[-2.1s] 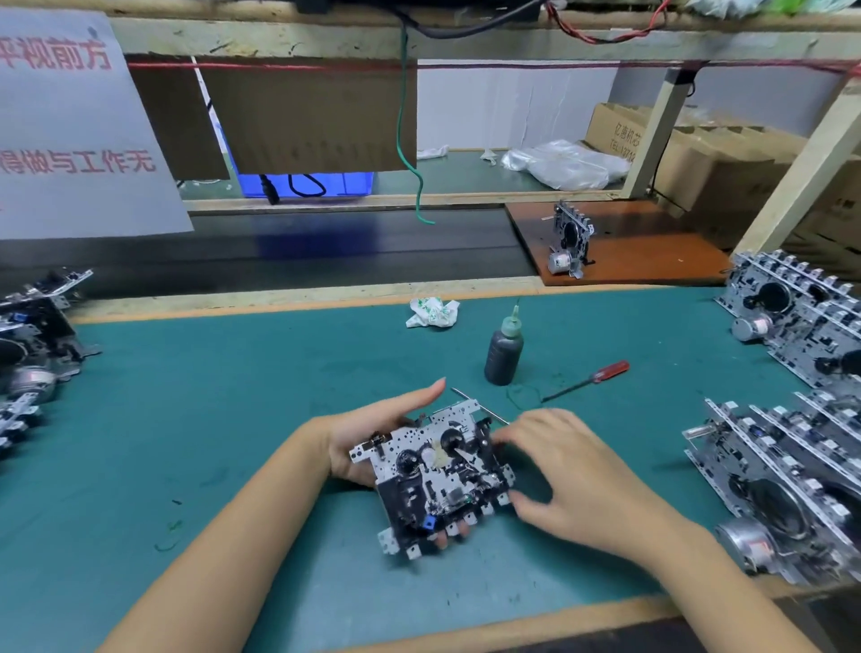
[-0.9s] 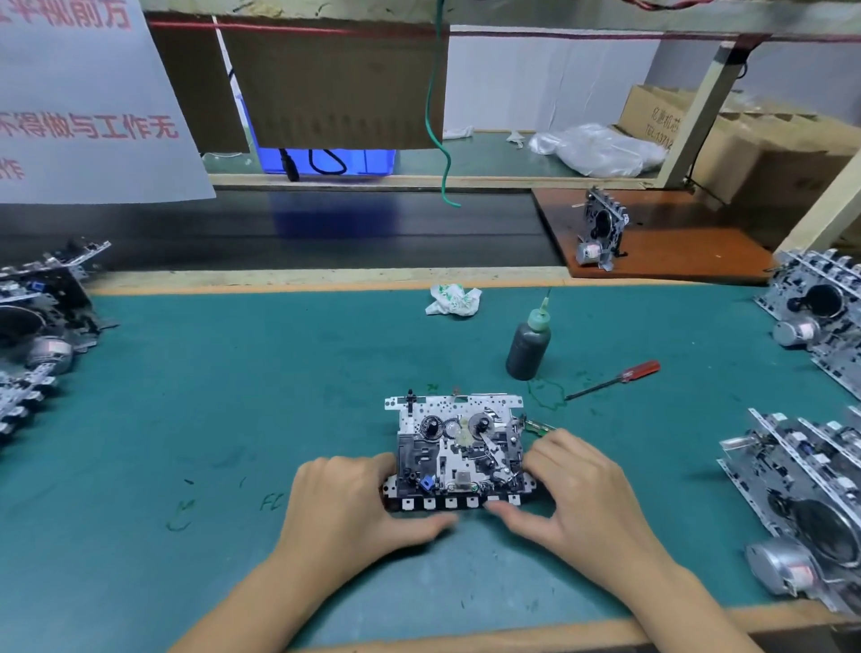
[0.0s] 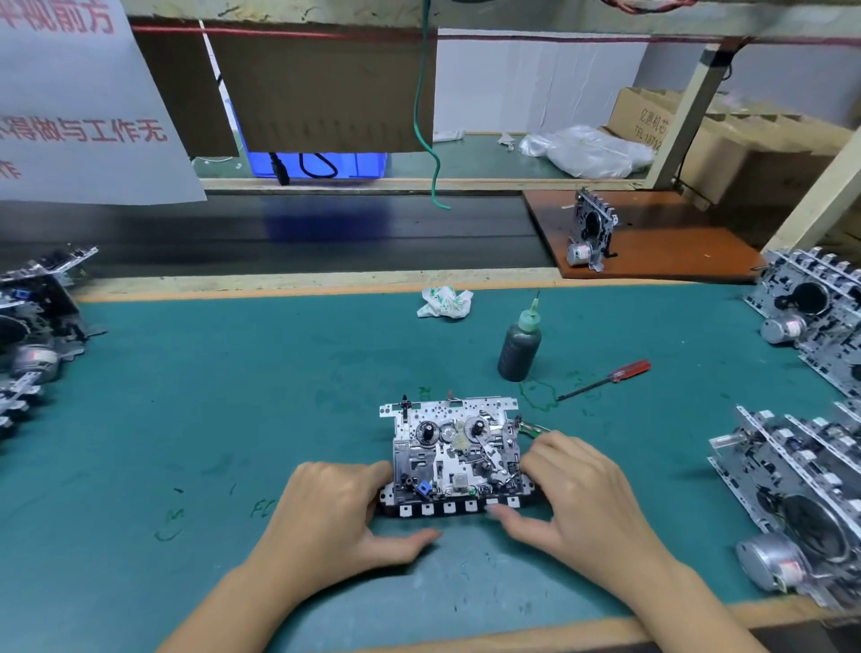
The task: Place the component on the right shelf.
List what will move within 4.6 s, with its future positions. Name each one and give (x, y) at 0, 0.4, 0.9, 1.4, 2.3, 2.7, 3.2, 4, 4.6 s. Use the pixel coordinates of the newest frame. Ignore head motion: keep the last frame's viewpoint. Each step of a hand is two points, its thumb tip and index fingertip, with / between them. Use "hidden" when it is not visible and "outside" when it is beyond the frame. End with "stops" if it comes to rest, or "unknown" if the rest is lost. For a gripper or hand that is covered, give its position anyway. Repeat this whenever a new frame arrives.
metal cassette mechanism with motor: (453, 458) (453, 455) (451, 458) (453, 462) (426, 446) (438, 438) (443, 438) stops
left hand: (432, 535)/(371, 511) (436, 526)/(360, 511) (451, 549)/(373, 520) (443, 522)/(364, 530) (367, 375)/(334, 474) (455, 400)/(464, 386) (449, 407)/(474, 387) (452, 404)/(479, 386) (451, 404)/(480, 393)
right hand: (489, 497)/(537, 490) (482, 501)/(533, 497) (479, 501)/(534, 490) (478, 508)/(532, 498) (469, 392)/(497, 472) (451, 441)/(459, 406) (448, 445)/(453, 407) (448, 442)/(451, 387) (456, 438)/(460, 393)

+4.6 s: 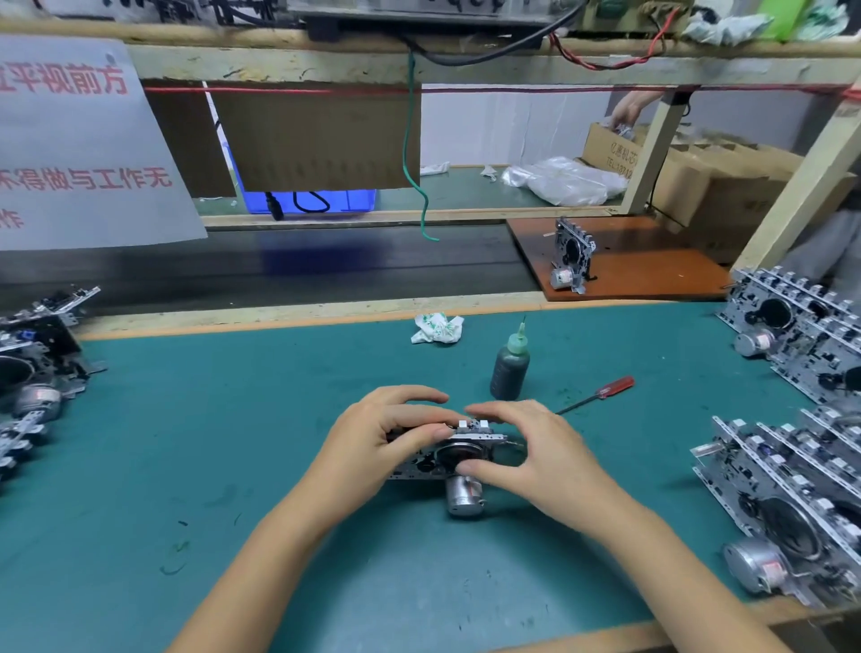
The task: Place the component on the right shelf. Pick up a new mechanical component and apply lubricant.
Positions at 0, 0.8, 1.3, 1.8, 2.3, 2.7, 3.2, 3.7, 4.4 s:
metal cassette mechanism with motor: (447, 456) (434, 457) (664, 361) (787, 388) (798, 395) (787, 376) stops
metal cassette mechanism with motor: hidden hidden hidden hidden hidden hidden outside outside (145, 467)
left hand: (448, 425)/(474, 414) (425, 430)/(424, 425) (707, 291)/(700, 285) (812, 327)/(804, 321) (831, 342)/(830, 329) (568, 410)/(563, 410) outside outside (179, 471)/(176, 423)
right hand: (454, 459)/(456, 415) (440, 433)/(469, 421) (711, 301)/(787, 331) (812, 340)/(852, 365) (820, 329)/outside (573, 403)/(600, 408) (68, 507)/(82, 508) outside (252, 414)/(229, 385)

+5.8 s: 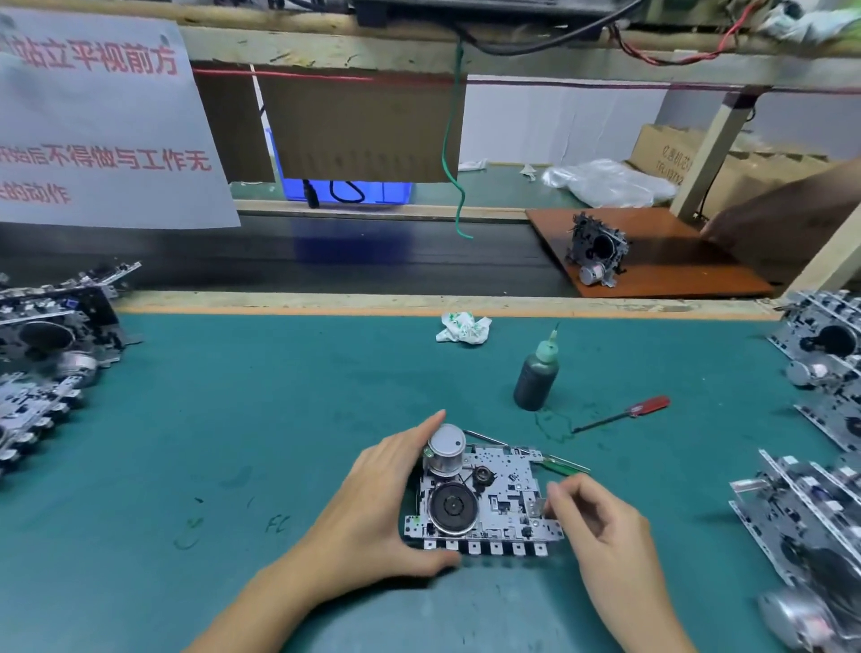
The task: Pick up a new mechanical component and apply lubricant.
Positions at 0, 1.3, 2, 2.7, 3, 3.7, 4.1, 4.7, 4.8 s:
metal cassette mechanism with motor: (482, 498) (470, 506) (397, 426) (423, 456) (424, 455) (430, 456) (429, 458) (420, 439) (417, 444)
green-handled screwdriver: (538, 456) (538, 456) (492, 444) (517, 495) (521, 500) (546, 518) (552, 517) (507, 430) (533, 460)
left hand: (468, 567)/(452, 414) (457, 578)/(426, 402) (333, 359)/(439, 386) (395, 394)/(466, 434) (396, 392)/(466, 434) (400, 393)/(465, 434) (396, 394)/(466, 434) (345, 381)/(451, 415) (357, 383)/(451, 413)
right hand: (542, 488)/(547, 524) (487, 555)/(466, 427) (474, 441)/(487, 428) (460, 464)/(487, 506) (463, 461)/(489, 510) (460, 463)/(521, 511) (457, 461)/(528, 505) (505, 415)/(510, 427) (526, 395)/(540, 389)

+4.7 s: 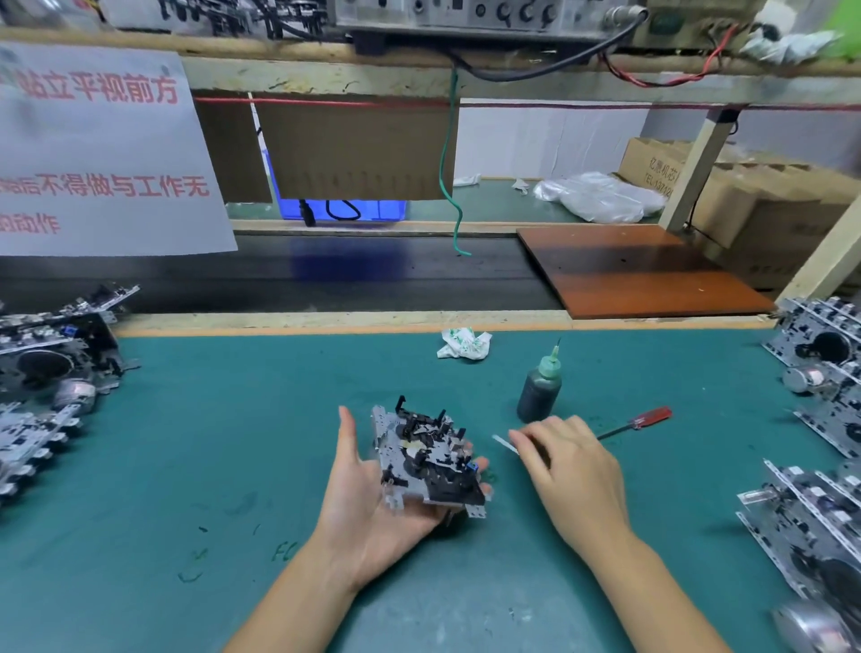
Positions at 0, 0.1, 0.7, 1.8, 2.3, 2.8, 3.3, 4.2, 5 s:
metal cassette mechanism with motor: (428, 460) (425, 466) (443, 485) (442, 485) (442, 484) (443, 484) (456, 517) (476, 529) (475, 529)
green-handled screwdriver: (514, 448) (557, 488) stops
dark lubricant bottle with green nozzle: (541, 390) (541, 390) (572, 398) (563, 424) (563, 424) (554, 399) (543, 414) stops
left hand: (350, 403)/(457, 434) (362, 404)/(457, 432) (414, 423)/(479, 450) (421, 424)/(485, 448) (416, 424)/(481, 449) (414, 422)/(482, 447) (438, 417)/(508, 489) (478, 609)/(401, 600) (467, 621)/(391, 596)
right hand: (510, 431)/(515, 443) (530, 411)/(544, 405) (567, 393)/(569, 390) (552, 395)/(561, 430) (555, 398)/(551, 425) (536, 406)/(566, 396) (565, 481)/(527, 426) (509, 572)/(561, 565) (500, 587)/(560, 575)

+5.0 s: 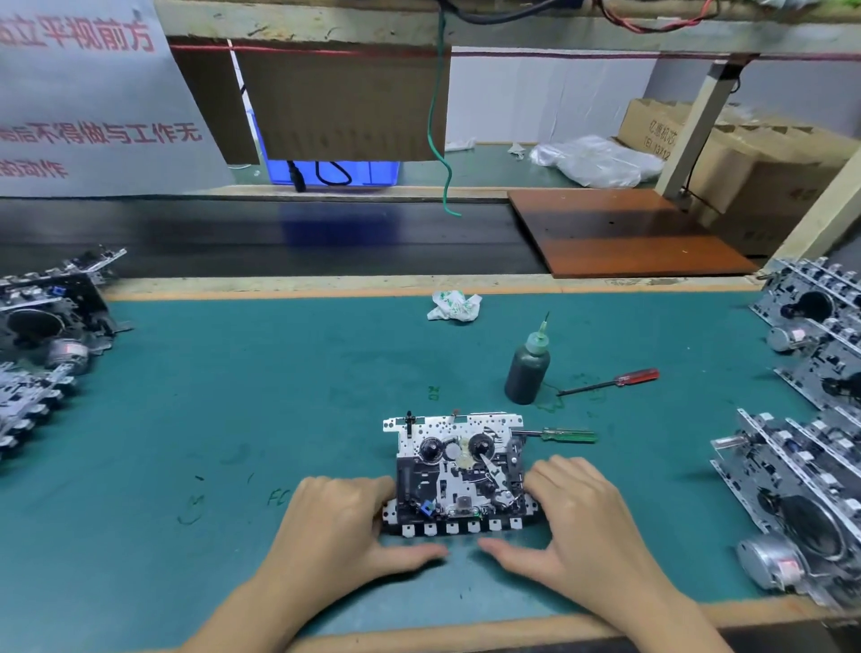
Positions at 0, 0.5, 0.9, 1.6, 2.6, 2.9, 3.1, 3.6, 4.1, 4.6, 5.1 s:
metal cassette mechanism with motor: (459, 474) (460, 474) (462, 475) (462, 471) (453, 465) (458, 456) (465, 454) (474, 453) (475, 454) (469, 455) (768, 336)
left hand: (449, 553)/(378, 534) (434, 523)/(360, 536) (439, 537)/(364, 534) (459, 549)/(381, 532) (393, 431)/(378, 513) (407, 392)/(361, 469) (436, 411)/(442, 401) (469, 420)/(499, 406) (468, 418)/(498, 405) (472, 425)/(470, 422) (779, 284)/(767, 277)
right hand: (481, 525)/(539, 516) (488, 525)/(541, 514) (489, 521)/(541, 517) (483, 517)/(543, 520) (511, 434)/(519, 503) (517, 418)/(530, 460) (483, 476)/(494, 416) (480, 463)/(486, 427) (511, 481)/(523, 472) (488, 423)/(524, 429) (787, 304)/outside

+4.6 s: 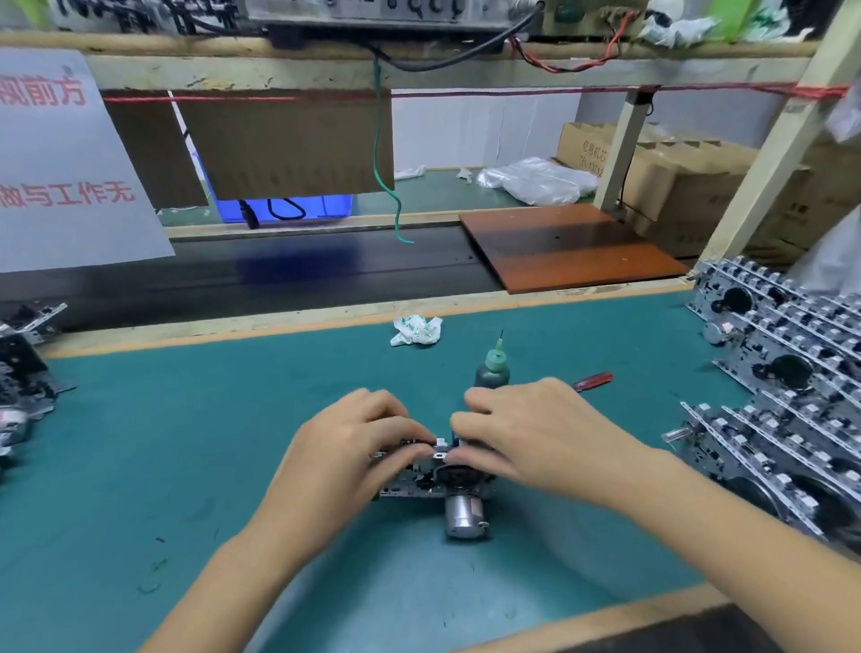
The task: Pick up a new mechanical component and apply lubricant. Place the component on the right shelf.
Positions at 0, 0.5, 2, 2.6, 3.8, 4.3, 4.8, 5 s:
metal cassette mechanism with motor: (437, 478) (667, 346) hidden hidden hidden (702, 367) stops
metal cassette mechanism with motor: hidden hidden hidden outside (219, 384) (393, 396) (415, 489) (415, 487)
left hand: (437, 448)/(437, 445) (694, 288)/(684, 282) (227, 486)/(231, 496) outside (226, 437)/(182, 373) (362, 437)/(378, 419) (373, 574)/(344, 413) (394, 559)/(377, 424)
right hand: (452, 444)/(488, 446) (701, 305)/(769, 329) (236, 477)/(247, 485) outside (278, 495)/(271, 413) (388, 496)/(363, 456) (464, 451)/(466, 471) (468, 453)/(465, 474)

